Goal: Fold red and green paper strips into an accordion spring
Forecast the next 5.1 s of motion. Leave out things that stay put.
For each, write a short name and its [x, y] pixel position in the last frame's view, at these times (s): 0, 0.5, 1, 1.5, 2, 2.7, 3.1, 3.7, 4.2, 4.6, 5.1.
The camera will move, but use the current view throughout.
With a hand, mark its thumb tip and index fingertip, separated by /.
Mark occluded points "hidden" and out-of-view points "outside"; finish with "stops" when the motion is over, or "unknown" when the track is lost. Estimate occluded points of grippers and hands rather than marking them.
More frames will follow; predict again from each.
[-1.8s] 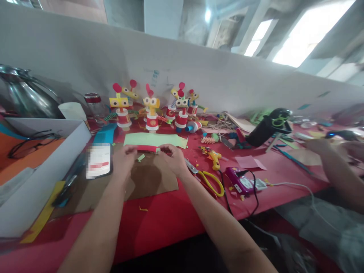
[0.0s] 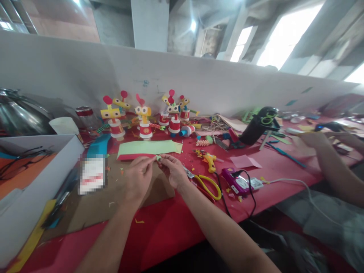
red and green paper accordion spring: [160, 160] [166, 157] [143, 163] [135, 162] [160, 165] [158, 162] [157, 164] [146, 162] [156, 164] [150, 166] [155, 167]
small green paper scrap: [158, 158] [151, 158] [145, 159] [139, 159] [130, 163] [119, 168] stops
left hand: [152, 162]/[157, 157] [139, 166]/[146, 160] [143, 161]/[143, 159] [140, 159]/[139, 158] [128, 163]/[130, 161] [157, 164]/[157, 160] [158, 162]/[156, 163] [153, 160]/[150, 161] [153, 163]/[153, 164] [150, 162]/[149, 164] [154, 166]/[152, 166]
right hand: [160, 159]/[162, 157] [166, 156]/[167, 154] [145, 126]/[143, 110] [144, 126]/[143, 126] [159, 165]/[159, 162] [158, 165]/[160, 160] [157, 167]/[158, 163] [162, 128]/[160, 116] [157, 168]/[151, 162] [154, 167]/[145, 164] [149, 173]/[146, 166]

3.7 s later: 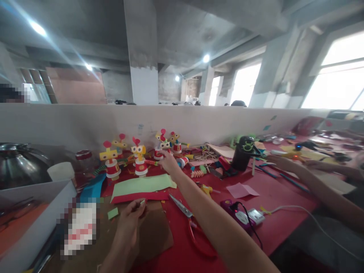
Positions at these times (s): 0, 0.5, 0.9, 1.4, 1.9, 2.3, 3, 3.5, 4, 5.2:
red and green paper accordion spring: [142, 204] [151, 205] [145, 208] [150, 209] [148, 212] [145, 213] [148, 203] [145, 201] [148, 202] [137, 206]
left hand: [148, 201]/[146, 203] [148, 205]/[148, 206] [145, 204]/[145, 206] [149, 208]/[148, 208] [151, 212]/[151, 210] [148, 205]/[147, 207] [147, 201]/[148, 196] [149, 205]/[146, 196] [149, 204]/[148, 197] [142, 199]/[143, 197]
right hand: [156, 166]/[154, 155] [153, 209]/[146, 204] [149, 210]/[140, 207] [144, 217]/[141, 208] [145, 219]/[140, 213] [143, 223]/[140, 212] [152, 205]/[149, 199] [155, 200]/[153, 197] [151, 204]/[152, 200] [143, 183]/[140, 177]

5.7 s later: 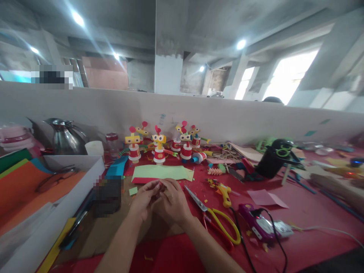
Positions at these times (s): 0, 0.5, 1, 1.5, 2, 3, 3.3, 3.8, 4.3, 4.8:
red paper strip: [151, 180] [151, 180] [151, 180] [151, 180] [153, 182] [153, 225] [161, 225] stops
left hand: [162, 186]/[161, 182] [165, 190]/[165, 186] [163, 195]/[164, 186] [162, 191]/[161, 185] [142, 178]/[138, 176] unknown
right hand: [164, 195]/[159, 181] [166, 195]/[162, 188] [168, 191]/[167, 184] [172, 192]/[168, 183] [165, 189]/[163, 179] [178, 235]/[164, 221] [165, 198]/[163, 190] [163, 194]/[161, 191] [163, 192]/[163, 182] [169, 192]/[167, 189]

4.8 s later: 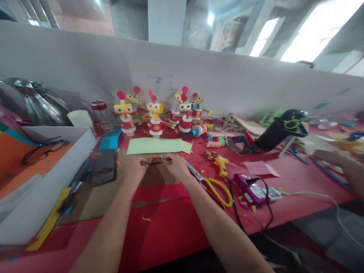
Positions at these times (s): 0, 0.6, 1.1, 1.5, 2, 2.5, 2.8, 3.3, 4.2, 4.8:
left hand: [147, 165]/[147, 163] [158, 158]/[157, 156] [156, 160]/[157, 151] [154, 164]/[155, 160] [152, 164]/[148, 153] [152, 162]/[150, 153] [153, 162]/[152, 153] [154, 162]/[150, 153] [126, 157]/[128, 152] [136, 158]/[136, 159]
right hand: [166, 163]/[164, 160] [160, 163]/[158, 162] [158, 160]/[158, 155] [162, 165]/[160, 161] [163, 164]/[162, 157] [161, 164]/[157, 155] [161, 163]/[157, 155] [161, 162]/[159, 153] [171, 159]/[166, 154] [192, 193]/[184, 191]

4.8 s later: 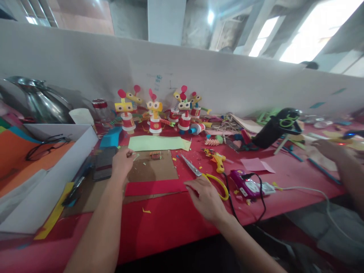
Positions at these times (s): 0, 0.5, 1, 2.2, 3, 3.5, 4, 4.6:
small green paper scrap: [130, 153] [146, 154] [162, 159] [160, 159] hidden hidden [75, 264] hidden
red paper strip: [155, 187] [155, 187] [155, 187] [155, 187] [155, 187] [155, 187] [155, 189] [150, 177]
left hand: [136, 155]/[136, 156] [150, 155]/[151, 152] [165, 160]/[163, 159] [160, 160]/[158, 155] [139, 147]/[136, 154] [121, 154]/[121, 151] [87, 227]/[96, 223] [146, 174]/[150, 177]
right hand: [189, 187]/[182, 185] [162, 175]/[157, 169] [165, 159]/[163, 160] [160, 162]/[156, 161] [178, 160]/[175, 162] [196, 172]/[197, 171] [180, 185]/[181, 176] [169, 168]/[173, 172]

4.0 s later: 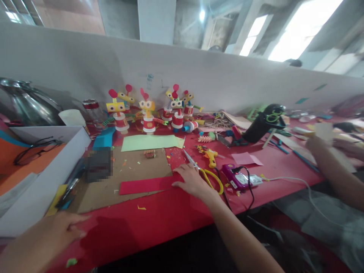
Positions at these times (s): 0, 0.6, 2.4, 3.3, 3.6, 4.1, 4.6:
red paper strip: [149, 185] [144, 174] [142, 145] stops
wide light green paper strip: [150, 143] [150, 143] [152, 162] [137, 192] [139, 184] stops
left hand: [82, 227]/[92, 222] [141, 172]/[145, 175] [140, 139]/[144, 136] [132, 208]/[144, 198] [112, 199]/[114, 196] [109, 189]/[106, 184] [107, 190]/[107, 181]
right hand: [174, 181]/[175, 172] [163, 165]/[167, 169] [184, 177]/[176, 172] [168, 199]/[160, 197] [174, 185]/[168, 179] [171, 179]/[170, 163] [172, 178]/[169, 173]

